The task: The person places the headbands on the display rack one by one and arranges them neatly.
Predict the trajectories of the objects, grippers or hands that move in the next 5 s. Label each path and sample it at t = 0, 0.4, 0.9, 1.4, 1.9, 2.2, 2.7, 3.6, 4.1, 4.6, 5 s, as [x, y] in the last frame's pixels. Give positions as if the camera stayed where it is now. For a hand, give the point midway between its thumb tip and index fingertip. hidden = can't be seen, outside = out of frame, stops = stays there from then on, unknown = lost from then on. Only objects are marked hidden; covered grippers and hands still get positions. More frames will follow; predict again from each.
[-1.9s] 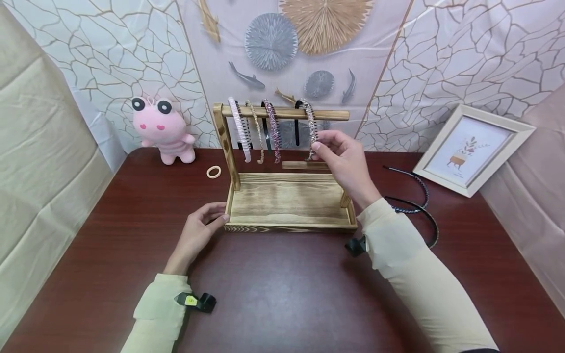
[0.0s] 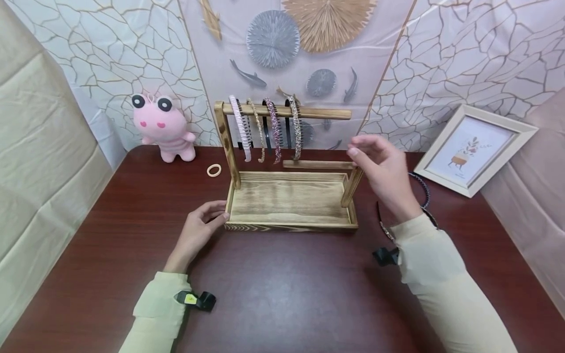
silver rhinestone headband: [388, 235] [388, 235] [388, 235] [388, 235] [388, 235] [401, 246] [397, 242] [399, 192] [396, 165] [397, 133] [383, 121]
right hand: [354, 147] [407, 184] [439, 213] [438, 222] [437, 226] [436, 228] [433, 227] [429, 203] [424, 182] [407, 157] [389, 141]

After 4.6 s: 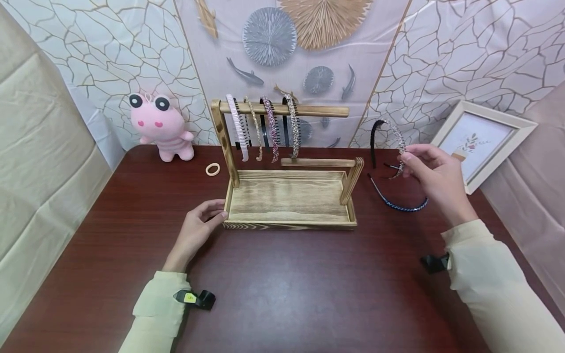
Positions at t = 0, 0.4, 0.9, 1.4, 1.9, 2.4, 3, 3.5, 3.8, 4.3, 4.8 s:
silver rhinestone headband: [395, 130] [381, 118] [361, 111] [339, 110] [316, 115] stops
right hand: [405, 154] [387, 138] [369, 128] [348, 125] [326, 129] [323, 128] [326, 129] [372, 131] [408, 154] [431, 186] [430, 195]

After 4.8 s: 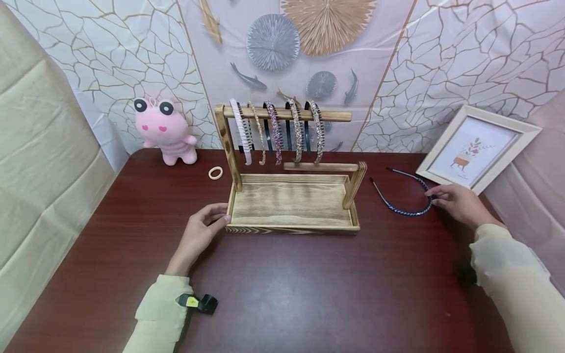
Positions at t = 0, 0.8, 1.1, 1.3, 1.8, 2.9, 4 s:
thin blue headband: [412, 214] [408, 212] [405, 204] [403, 201] [400, 178] [396, 132] hidden
right hand: [433, 199] [432, 197] [429, 191] [428, 187] [429, 179] [411, 153] unknown

